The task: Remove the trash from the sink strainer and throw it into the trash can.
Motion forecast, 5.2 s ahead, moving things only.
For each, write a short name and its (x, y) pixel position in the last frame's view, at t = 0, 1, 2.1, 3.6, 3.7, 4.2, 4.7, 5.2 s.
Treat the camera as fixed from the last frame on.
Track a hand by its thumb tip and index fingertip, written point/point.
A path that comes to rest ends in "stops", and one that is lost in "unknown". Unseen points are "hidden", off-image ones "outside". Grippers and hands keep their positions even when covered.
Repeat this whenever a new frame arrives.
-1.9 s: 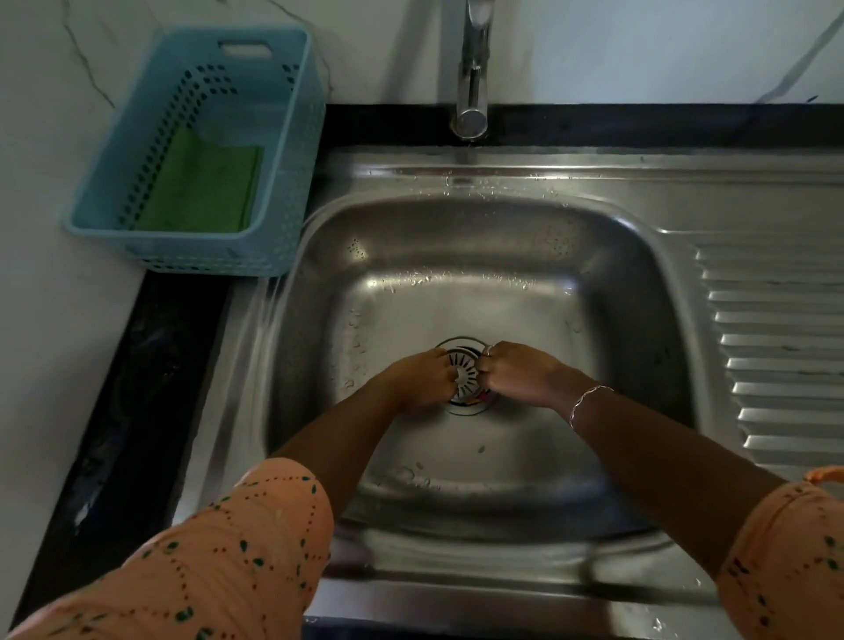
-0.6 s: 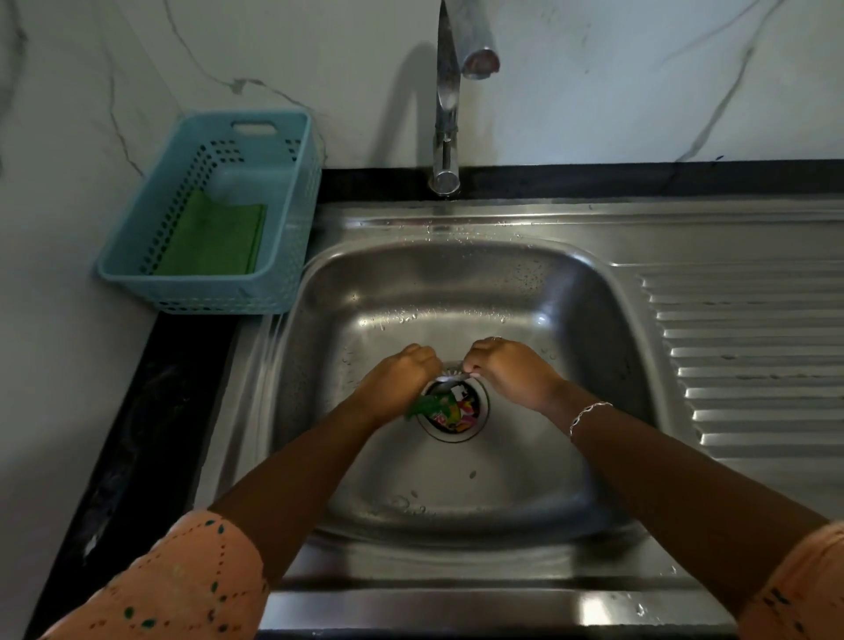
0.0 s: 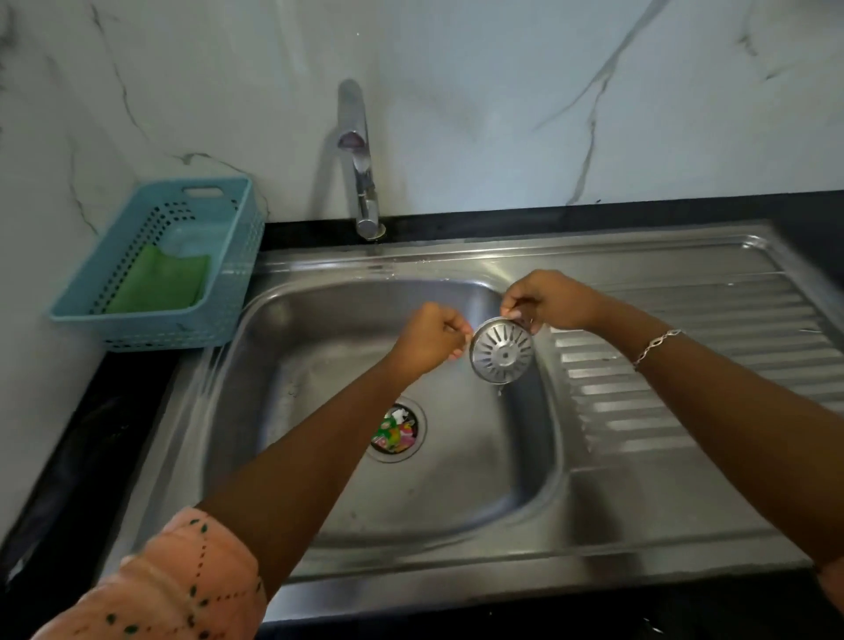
round slotted metal sink strainer: (501, 351) (608, 365) stops
green printed wrapper: (385, 431) (385, 431) (385, 431) (381, 431) (380, 430) (376, 449) (385, 443) (386, 443)
left hand: (457, 338)/(464, 342) (562, 359)/(576, 365) (376, 395)/(382, 391) (354, 446)/(359, 434) (349, 447)/(355, 434) (358, 436)/(364, 431) (368, 438)/(379, 431) (366, 430)/(374, 432)
right hand: (517, 313)/(509, 319) (601, 329)/(589, 333) (456, 360)/(445, 352) (400, 431)/(394, 422) (401, 431)/(395, 427) (417, 420)/(412, 420) (415, 419)/(413, 414) (414, 423)/(412, 424)

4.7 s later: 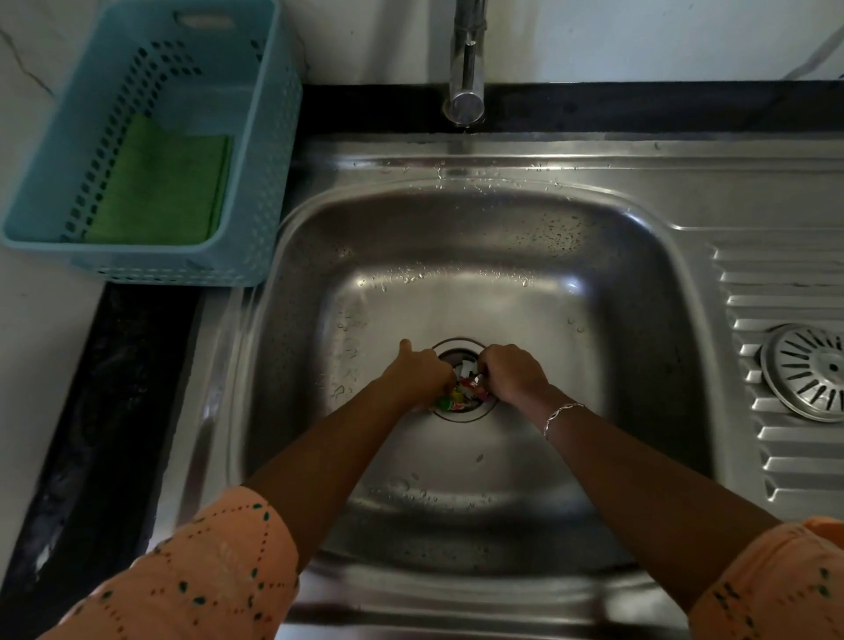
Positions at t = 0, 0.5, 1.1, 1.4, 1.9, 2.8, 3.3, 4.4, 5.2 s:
green printed wrapper: (452, 401) (454, 403) (455, 389) (446, 404) (386, 543) outside outside outside outside
pink and orange wrapper: (479, 388) (480, 385) (493, 354) (480, 363) (401, 522) outside outside outside outside
left hand: (431, 392)/(443, 382) (430, 383)/(438, 384) (432, 373)/(439, 368) (408, 382)/(421, 377) (343, 527)/(353, 493) outside outside outside outside
right hand: (488, 374)/(484, 364) (488, 381)/(484, 380) (509, 352)/(499, 351) (497, 362)/(489, 363) (424, 491)/(412, 487) outside outside outside outside

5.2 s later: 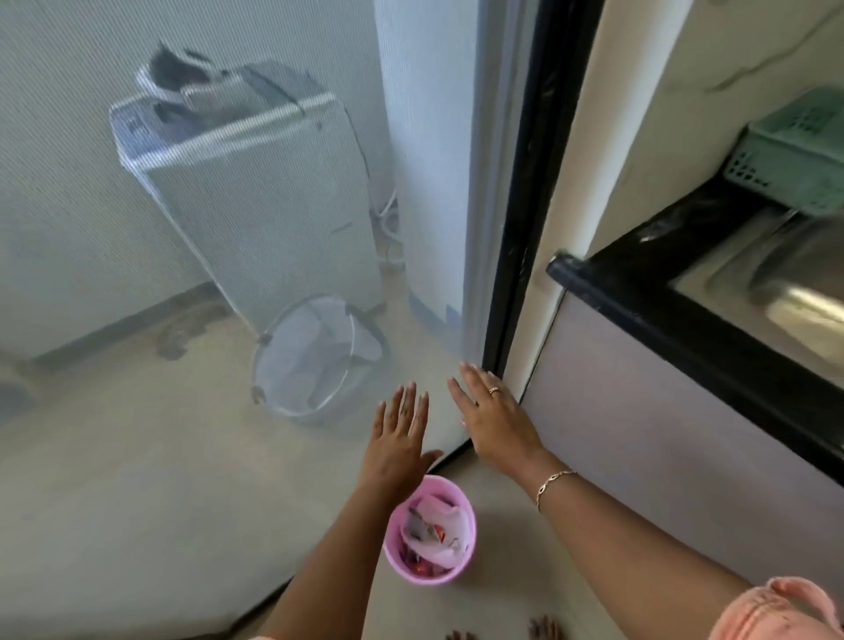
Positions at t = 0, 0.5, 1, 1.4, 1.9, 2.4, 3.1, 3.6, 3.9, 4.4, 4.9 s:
small green and white wrapper scrap: (838, 408) (838, 408) (838, 408) (838, 408) (838, 408) (838, 408) (838, 408) outside outside outside outside
left hand: (443, 435)/(421, 382) (549, 338)/(524, 274) (793, 302)/(775, 236) outside outside outside (837, 389)/(838, 388) (819, 411)/(829, 401) (816, 400)/(825, 393) outside/(834, 379) outside
right hand: (472, 423)/(457, 381) (571, 346)/(581, 291) (812, 325)/outside outside outside outside outside outside outside outside outside

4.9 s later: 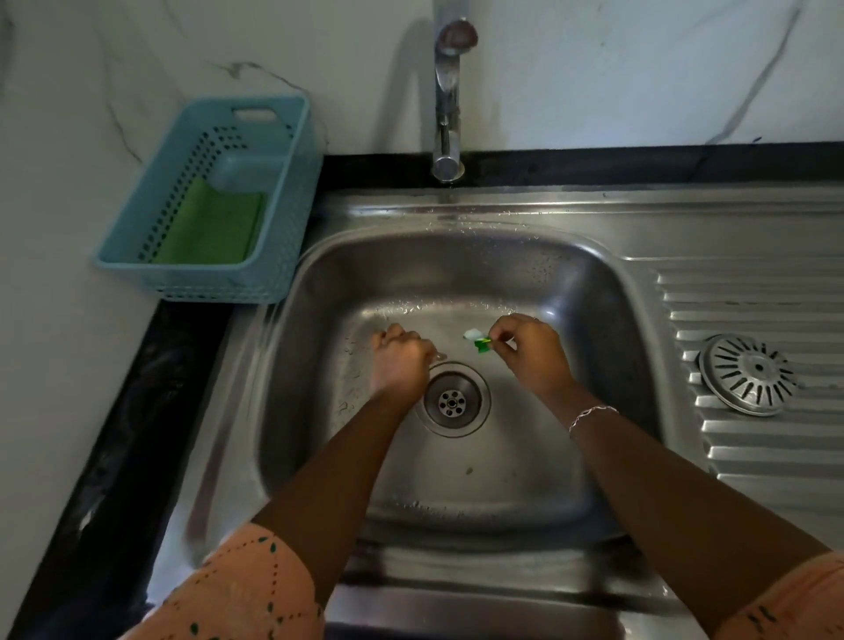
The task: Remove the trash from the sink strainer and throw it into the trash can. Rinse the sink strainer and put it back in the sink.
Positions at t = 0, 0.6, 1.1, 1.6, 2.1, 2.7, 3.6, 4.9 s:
small green and white wrapper scrap: (479, 340) (440, 290) (266, 413) outside outside outside outside hidden
tiny pale wrapper scrap: (439, 356) (393, 335) (216, 467) outside outside hidden hidden hidden
left hand: (434, 348)/(435, 345) (373, 333)/(381, 336) (184, 480)/(195, 469) outside outside outside outside outside
right hand: (494, 344)/(492, 345) (464, 292)/(460, 289) (288, 417)/(286, 421) outside outside outside outside outside

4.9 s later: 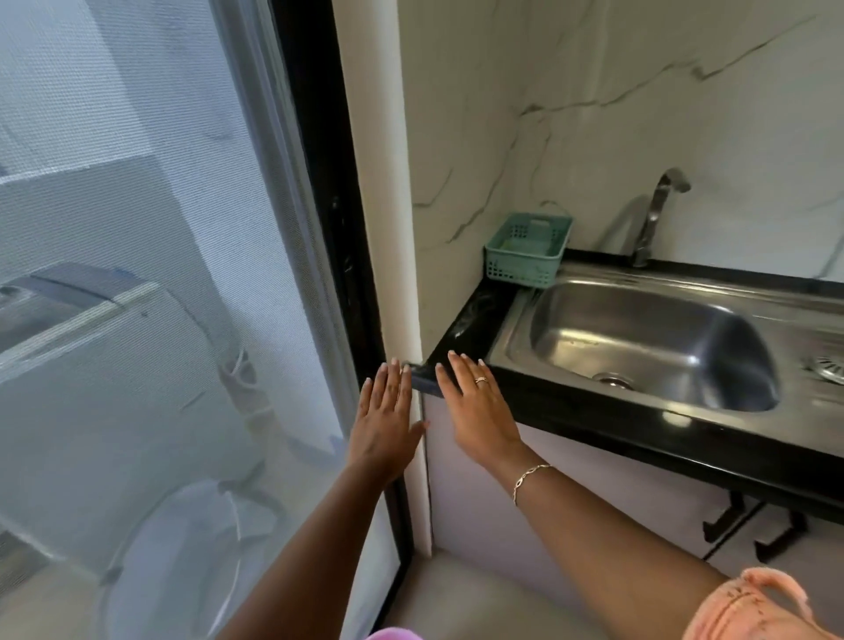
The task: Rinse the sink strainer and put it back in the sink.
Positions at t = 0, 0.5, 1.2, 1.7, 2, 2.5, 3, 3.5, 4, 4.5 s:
round slotted metal sink strainer: (829, 371) (829, 371) (829, 371) (829, 371) (829, 371) (829, 371) (843, 369) (796, 319) (672, 307) (661, 316)
left hand: (429, 406)/(405, 358) (531, 366)/(514, 323) (631, 320)/(616, 288) (636, 299)/(623, 277) (697, 309)/(689, 301) (822, 303)/(809, 327) (825, 308)/(810, 342) (759, 290)/(764, 325) (655, 254)/(652, 263) (656, 226)/(637, 237)
right hand: (461, 409)/(447, 364) (572, 366)/(560, 327) (668, 346)/(657, 318) (666, 310)/(660, 296) (714, 325)/(713, 312) outside (841, 363)/outside (791, 308)/(793, 305) (674, 300)/(672, 300) (659, 307)/(657, 307)

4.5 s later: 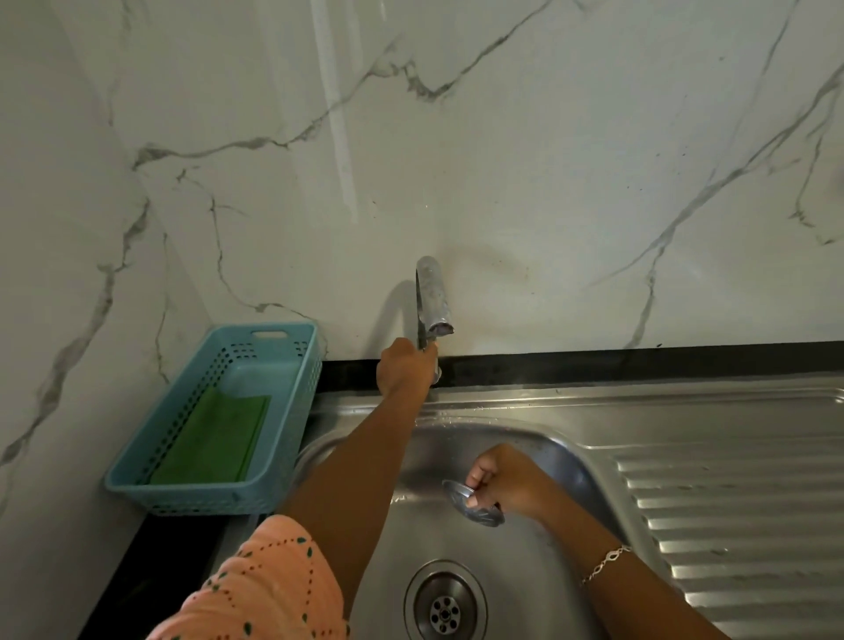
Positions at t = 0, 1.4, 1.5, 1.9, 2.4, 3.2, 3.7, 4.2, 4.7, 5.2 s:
round slotted metal sink strainer: (473, 503) (432, 485) (426, 484) (429, 485) (431, 480) (435, 487) (446, 463) (401, 485) (424, 492) (447, 480)
left hand: (432, 337)/(413, 352) (413, 465)/(413, 463) (408, 462)/(408, 464) (407, 467)/(411, 466) (402, 480)/(409, 475) (436, 541)/(440, 537) (445, 524)/(454, 516) (397, 552)/(409, 527) (425, 473)/(429, 478) (436, 532)/(449, 507)
right hand: (467, 499)/(464, 490) (435, 460)/(431, 458) (431, 455)/(426, 453) (427, 449)/(422, 446) (429, 453)/(424, 442) (453, 499)/(451, 487) (463, 474)/(460, 460) (438, 487)/(434, 488) (439, 453)/(436, 449) (429, 351)/(426, 352)

